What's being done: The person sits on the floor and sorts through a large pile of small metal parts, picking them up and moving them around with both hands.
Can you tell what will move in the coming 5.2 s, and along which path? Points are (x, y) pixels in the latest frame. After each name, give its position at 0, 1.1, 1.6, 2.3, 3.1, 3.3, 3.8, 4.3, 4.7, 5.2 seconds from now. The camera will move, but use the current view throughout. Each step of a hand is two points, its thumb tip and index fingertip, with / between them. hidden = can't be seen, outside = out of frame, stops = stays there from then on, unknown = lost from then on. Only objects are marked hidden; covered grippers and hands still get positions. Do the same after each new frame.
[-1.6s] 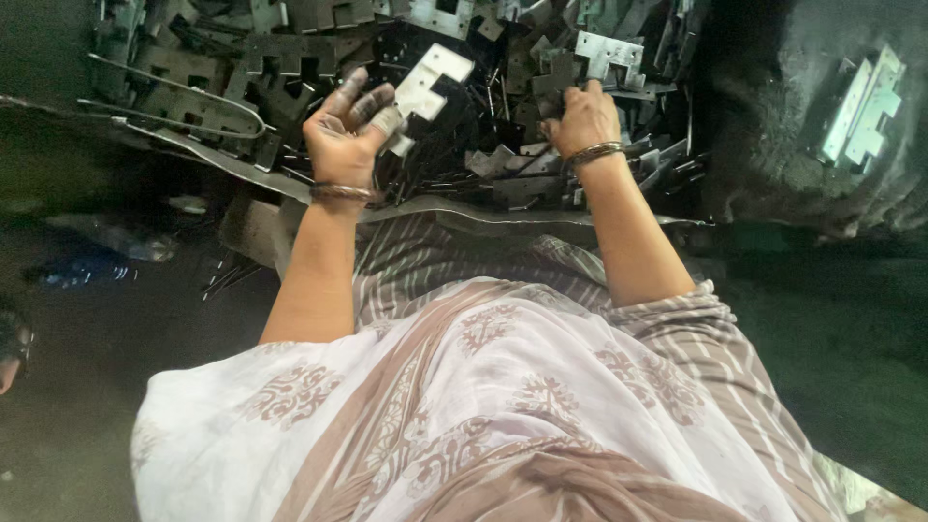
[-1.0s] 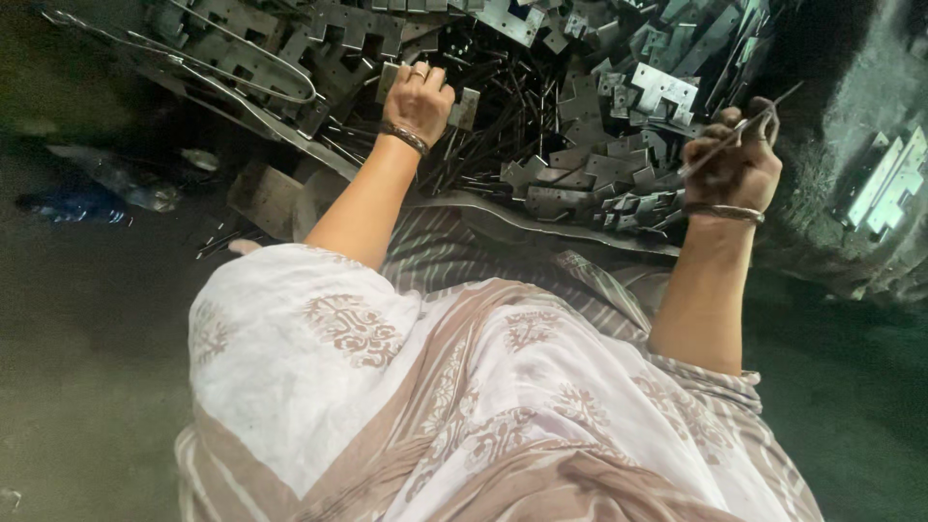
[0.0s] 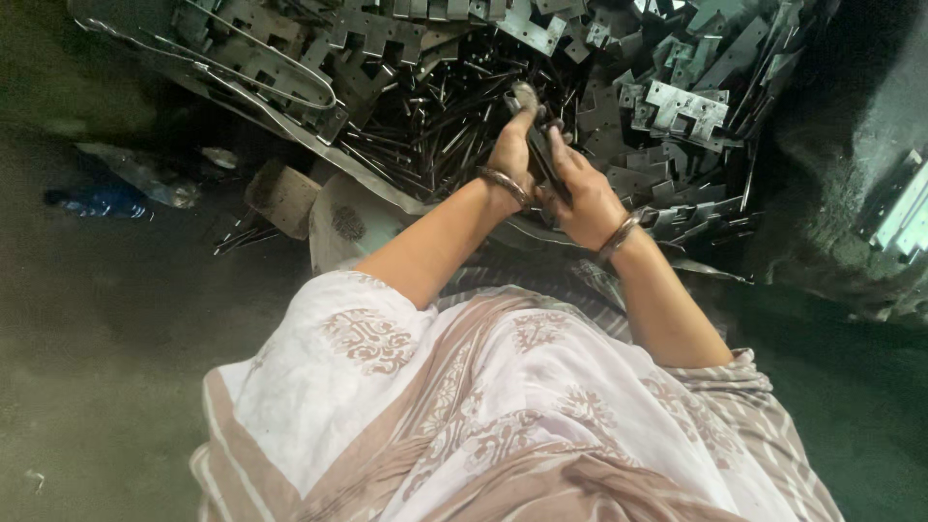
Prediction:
notched steel hinge leaf: hidden (499, 73) (476, 87) (508, 124) (546, 168) (546, 150) (701, 155) (826, 133) hidden hidden
notched steel hinge leaf: hidden hidden hidden (664, 133) (656, 134) (570, 179) (718, 154) (830, 140) hidden hidden
left hand: (539, 114)/(553, 115) (479, 69)/(484, 58) (441, 100)/(432, 81) (448, 122)/(447, 116) (554, 154)/(572, 133) (577, 137)/(593, 155) (391, 109)/(365, 75) (365, 123)/(354, 85) (436, 155)/(427, 122) (494, 155)/(487, 114)

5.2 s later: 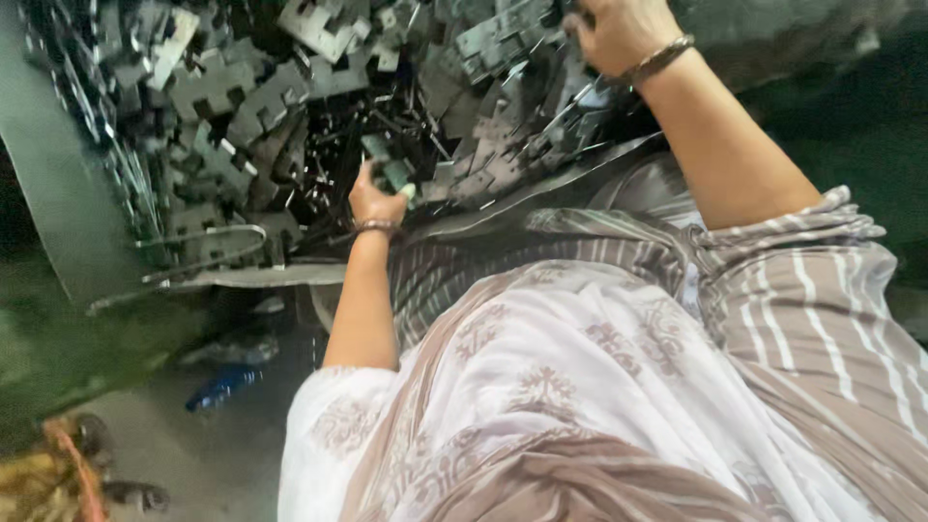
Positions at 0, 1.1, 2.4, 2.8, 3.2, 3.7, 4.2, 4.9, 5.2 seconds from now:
notched steel hinge leaf: (386, 162) (379, 200) hidden hidden hidden hidden hidden hidden hidden
notched steel hinge leaf: hidden hidden hidden (227, 106) (296, 129) (355, 126) outside outside outside
notched steel hinge leaf: hidden hidden hidden (436, 89) (413, 115) (381, 86) outside outside outside
notched steel hinge leaf: hidden hidden (248, 130) (248, 130) (248, 130) (248, 130) (248, 130) (273, 111) (207, 185)
left hand: (412, 190)/(381, 162) (384, 211)/(383, 195) (357, 94)/(344, 78) (255, 120)/(247, 83) (334, 116)/(324, 97) (386, 81)/(389, 63) (355, 55)/(292, 38) (280, 122)/(285, 106) (225, 155)/(265, 138)

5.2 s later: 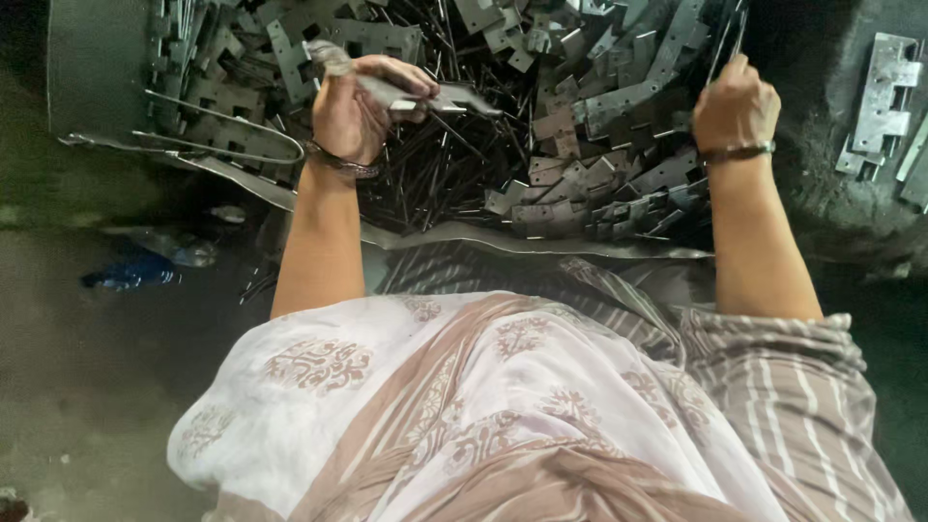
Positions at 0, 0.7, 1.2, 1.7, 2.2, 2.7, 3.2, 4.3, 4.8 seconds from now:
notched steel hinge leaf: (406, 90) (462, 119) (521, 164) (883, 52) (864, 95) stops
notched steel hinge leaf: (728, 41) (659, 129) (566, 159) (901, 49) (884, 98) stops
notched steel hinge leaf: hidden hidden hidden hidden hidden (448, 65) (440, 103) (527, 194) (512, 190)
notched steel hinge leaf: hidden hidden hidden hidden hidden hidden (682, 84) (549, 136) (574, 180)
left hand: (378, 68)/(413, 73) (474, 117)/(478, 114) (518, 133)/(538, 135) (414, 67)/(384, 28) (408, 47)/(400, 16) (433, 79)/(443, 68) (444, 111)/(450, 97) (523, 172)/(549, 156) (504, 160)/(544, 150)
right hand: (718, 83)/(737, 74) (706, 137)/(710, 127) (589, 198)/(589, 164) (859, 87)/(901, 53) (579, 126)/(553, 80) (553, 131)/(530, 97) (692, 75)/(702, 69) (556, 148)/(563, 125) (582, 125)/(587, 114)

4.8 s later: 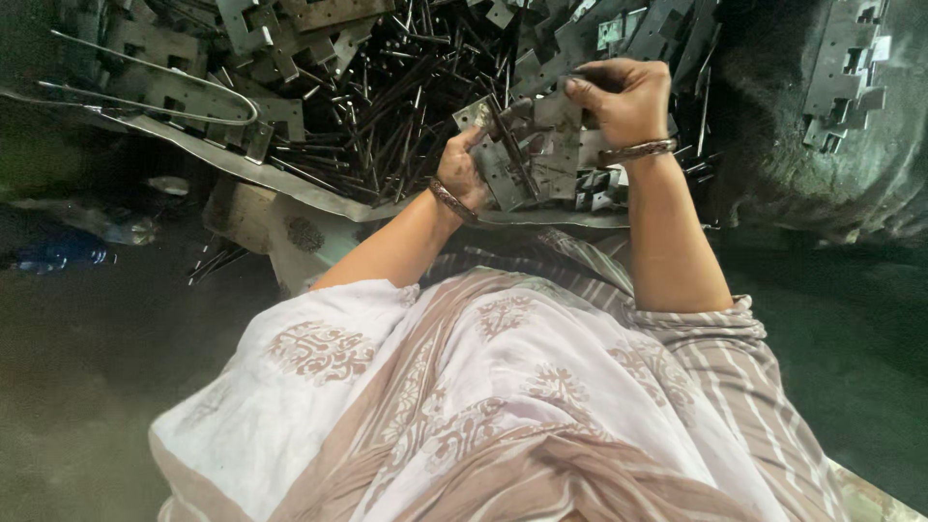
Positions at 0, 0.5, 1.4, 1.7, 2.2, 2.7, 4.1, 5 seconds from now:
notched steel hinge leaf: (493, 152) (499, 174) (508, 126) (607, 133) (866, 59) (853, 83) hidden hidden
notched steel hinge leaf: (557, 142) (536, 172) (518, 130) (623, 129) (869, 62) (857, 87) hidden hidden
left hand: (486, 120)/(527, 111) (504, 142)/(539, 150) (513, 123)/(536, 123) (418, 30)/outside (380, 47)/outside (353, 51)/(342, 4) (429, 159)/(434, 143) (435, 169)/(437, 152)
right hand: (567, 83)/(571, 72) (515, 263)/(495, 248) (533, 193)/(518, 141) (642, 160)/(642, 119) (825, 115)/(888, 68) (824, 119)/(848, 88) (741, 69)/(774, 58) (769, 90)/(810, 97)

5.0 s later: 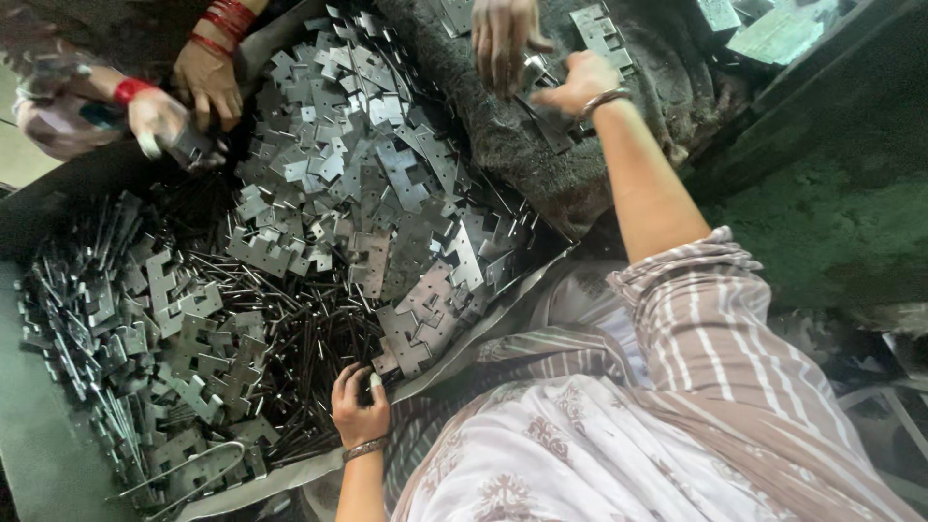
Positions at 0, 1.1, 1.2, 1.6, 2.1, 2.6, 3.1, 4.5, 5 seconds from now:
U-shaped metal rod: (188, 476) (188, 476) (188, 476) (188, 476) (230, 379) (276, 274) (161, 260) (240, 326) (220, 331)
left hand: (374, 380)/(366, 369) (323, 358)/(298, 354) (276, 377)/(243, 379) (268, 383)/(258, 382) (274, 351)/(282, 345) (299, 404)/(268, 405) (249, 400)/(225, 404) (273, 419)/(185, 458) (255, 428)/(179, 465)
right hand: (540, 96)/(576, 65) (461, 215)/(450, 201) (456, 213)/(447, 198) (479, 205)/(472, 188) (387, 265)/(393, 277) (307, 331)/(287, 312) (217, 302)/(168, 271) (322, 353)/(269, 318) (287, 361)/(235, 332)

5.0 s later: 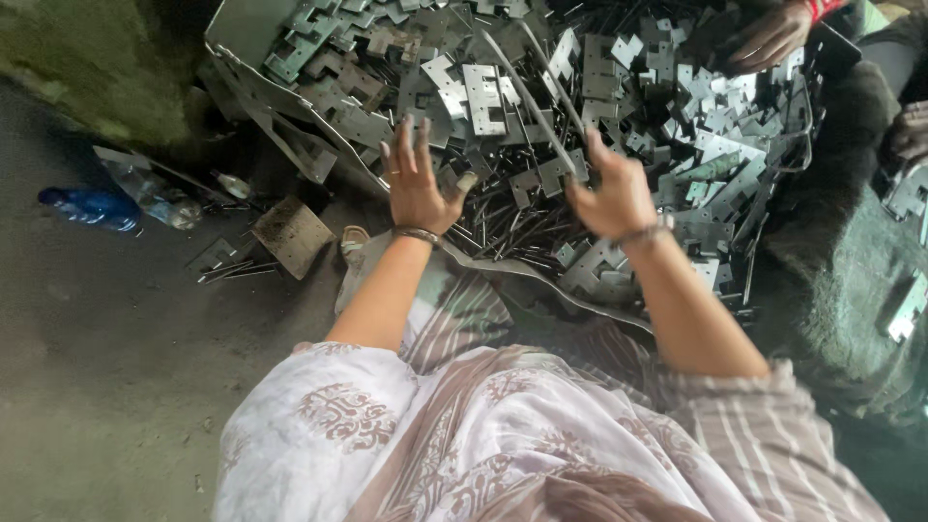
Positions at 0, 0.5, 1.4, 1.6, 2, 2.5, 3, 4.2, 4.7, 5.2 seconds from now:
U-shaped metal rod: (544, 101) (439, 28) (612, 200) (600, 245) (537, 95) (349, 76) (572, 157) (402, 130) (534, 148) (572, 162)
left hand: (477, 176)/(421, 118) (487, 182)/(438, 123) (498, 229)/(490, 152) (485, 235)/(493, 161) (479, 233)/(498, 188) (500, 233)/(496, 188) (510, 239)/(517, 167) (503, 239)/(498, 201) (537, 246)/(561, 222) (525, 238)/(551, 217)
right hand: (570, 183)/(587, 125) (482, 81)/(491, 35) (615, 283)/(648, 212) (623, 310)/(644, 254) (566, 164)/(585, 101) (422, 117)/(391, 60) (628, 226)/(623, 162) (481, 153)/(452, 101) (613, 196)/(591, 131) (641, 239)/(629, 166)

